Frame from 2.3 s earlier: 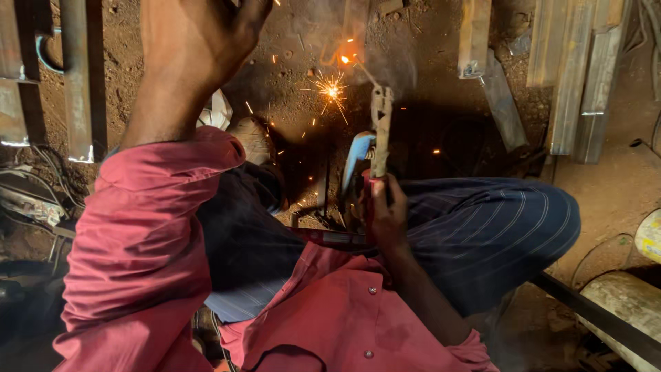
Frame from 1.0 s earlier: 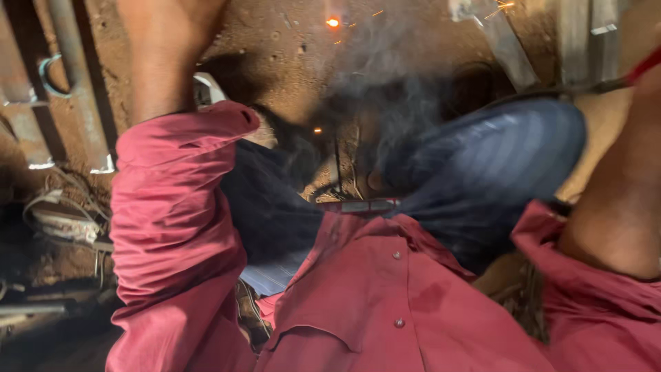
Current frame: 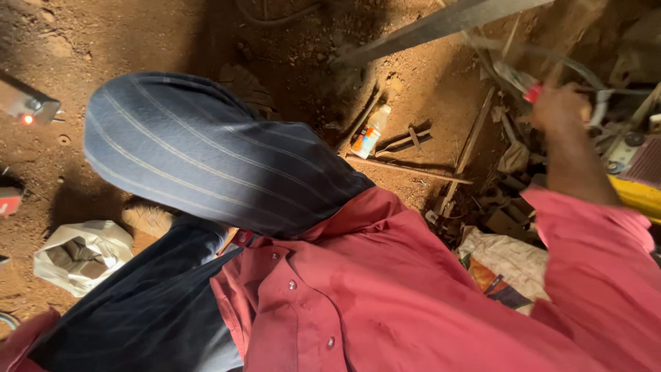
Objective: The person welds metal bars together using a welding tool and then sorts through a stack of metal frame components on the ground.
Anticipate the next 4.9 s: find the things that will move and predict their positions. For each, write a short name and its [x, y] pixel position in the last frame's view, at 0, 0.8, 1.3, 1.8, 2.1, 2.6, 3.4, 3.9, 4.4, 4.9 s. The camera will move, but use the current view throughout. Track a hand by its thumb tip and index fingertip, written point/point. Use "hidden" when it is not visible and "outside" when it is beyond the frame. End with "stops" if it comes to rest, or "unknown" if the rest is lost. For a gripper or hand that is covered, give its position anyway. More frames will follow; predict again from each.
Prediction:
welding electrode holder with red handle: [525, 87] [402, 96] [335, 144] hidden hidden hidden hidden hidden hidden hidden
rusty square steel tube: [23, 100] [23, 100] [23, 100] [23, 100] [23, 100] outside outside [10, 72] outside outside
right hand: [522, 113]/[542, 86] [380, 109]/[379, 109] [312, 42]/[316, 47] outside outside outside outside [64, 131]/[74, 103] [34, 131]/[41, 93] [70, 115]/[71, 72]

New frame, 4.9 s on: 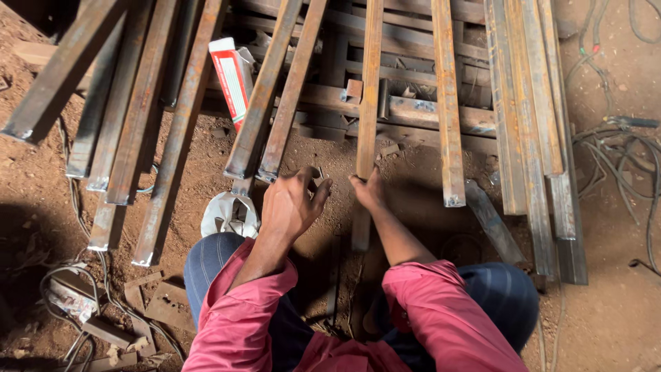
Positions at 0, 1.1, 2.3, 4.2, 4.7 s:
rusty square steel tube: [368, 103] [256, 88] stops
left hand: [329, 182]/[316, 177] [201, 178]/[215, 190] [235, 150]/[241, 173] [263, 154]/[261, 179] [262, 151]/[264, 168]
right hand: [350, 176]/[372, 166] [397, 96]/[409, 95] unknown

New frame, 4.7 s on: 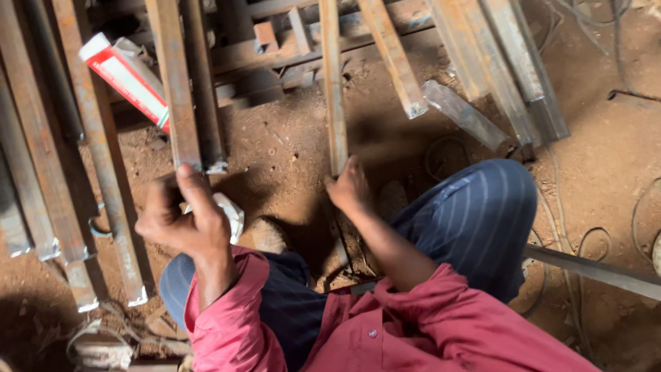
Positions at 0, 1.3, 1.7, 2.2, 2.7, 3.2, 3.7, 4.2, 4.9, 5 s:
rusty square steel tube: [334, 88] [316, 70] [304, 60] [269, 87] [274, 91] [277, 91] [295, 126] stops
left hand: [178, 167]/[193, 183] [195, 160]/[201, 183] [192, 170]/[183, 206] [196, 166]/[187, 199] [195, 163]/[191, 177] [198, 165]/[194, 194] [187, 171]/[196, 188] [41, 279]/[88, 261] [68, 242]/[90, 247] [63, 242]/[86, 252]
right hand: [326, 177]/[353, 160] [338, 161]/[355, 145] [339, 157]/[360, 136] [289, 168]/[290, 167] [279, 140]/[283, 134] [273, 122]/[283, 116] [325, 223]/[343, 218] [230, 234]/[231, 230] [218, 213]/[212, 210] [222, 212]/[216, 206]

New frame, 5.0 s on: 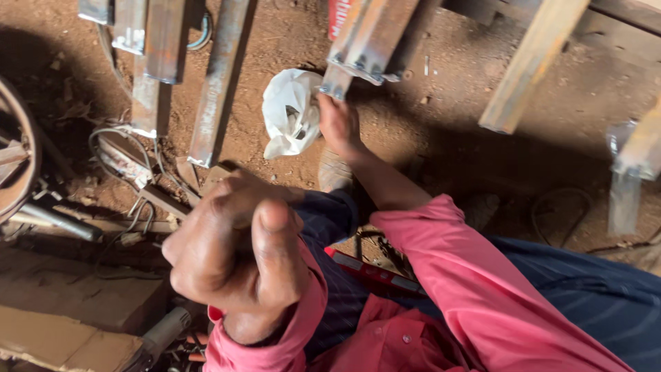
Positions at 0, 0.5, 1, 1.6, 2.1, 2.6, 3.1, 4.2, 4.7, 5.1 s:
small square metal end plate: hidden [441, 139] [481, 139] [481, 136] [480, 135] [484, 137] [481, 137] [483, 136] [489, 141] [491, 140]
flat metal strip with a hole: [402, 220] [402, 220] [402, 220] [402, 220] [402, 220] [402, 220] [402, 220] [394, 231] [397, 221] [471, 200]
left hand: [271, 187]/[276, 200] [466, 186]/[436, 163] [456, 152]/[449, 141] [470, 133]/[458, 130] [469, 132]/[461, 128] [468, 130]/[466, 125] [466, 130]/[463, 127] [469, 126]/[449, 121] [476, 135]/[465, 127] [481, 132]/[463, 116]
right hand: [323, 108]/[321, 97] [438, 144]/[442, 140] [479, 147]/[484, 138] [474, 137]/[479, 135] [478, 137]/[482, 138] [482, 139]/[487, 137] [480, 138]/[486, 136] [392, 202]/[403, 199] [385, 203]/[397, 197] [444, 189]/[441, 190]

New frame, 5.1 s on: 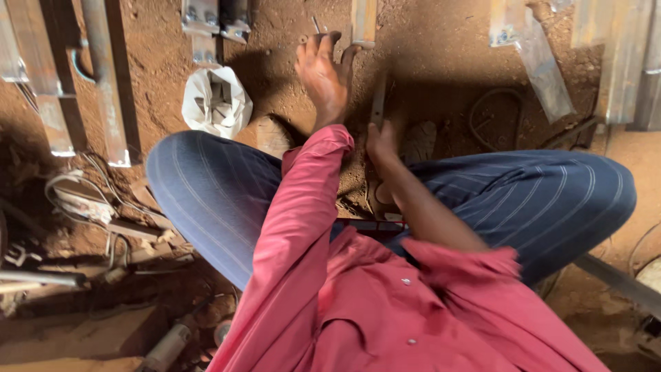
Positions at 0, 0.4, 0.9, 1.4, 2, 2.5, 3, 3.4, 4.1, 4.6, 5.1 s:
welding electrode holder with red handle: hidden hidden hidden hidden [520, 267] [520, 267] [520, 267] [520, 261] [580, 227] outside [485, 149]
flat metal strip with a hole: [378, 112] [375, 112] [369, 104] [367, 103] [342, 111] [339, 100] [357, 105] [353, 104] [359, 101] [361, 100] [364, 98]
left hand: [358, 44]/[336, 35] [350, 39]/[330, 30] [355, 49]/[328, 31] [353, 75]/[326, 79] [340, 148]/[348, 153] [325, 134]/[327, 145] [351, 140]/[357, 152] [351, 143]/[356, 153] [357, 136]/[357, 150] [358, 137]/[360, 147] [362, 135]/[365, 146]
right hand: [371, 122]/[372, 126] [378, 145]/[380, 138] [372, 138]/[375, 131] [365, 136]/[366, 130] [331, 129]/[330, 126] [530, 298]/[519, 295] [450, 238]/[450, 247] [465, 232]/[462, 242] [469, 302]/[473, 304] [630, 208]/[659, 186] [492, 141]/[477, 129]

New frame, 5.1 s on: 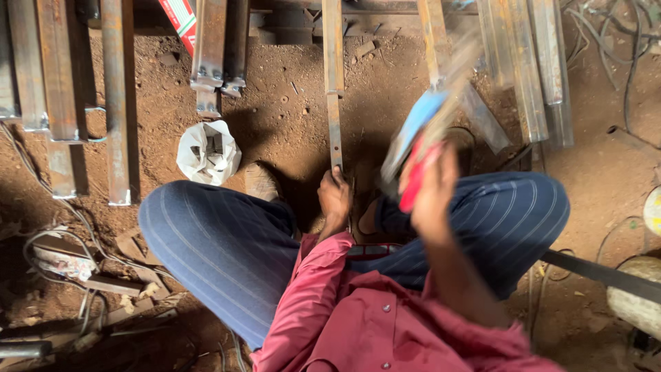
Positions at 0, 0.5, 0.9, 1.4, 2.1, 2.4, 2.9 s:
welding electrode holder with red handle: [426, 147] [389, 166] stops
right hand: [438, 152]/[425, 145] [394, 183]/[385, 179] [391, 181]/[384, 175] [390, 178]/[380, 189] [394, 184]/[384, 179] stops

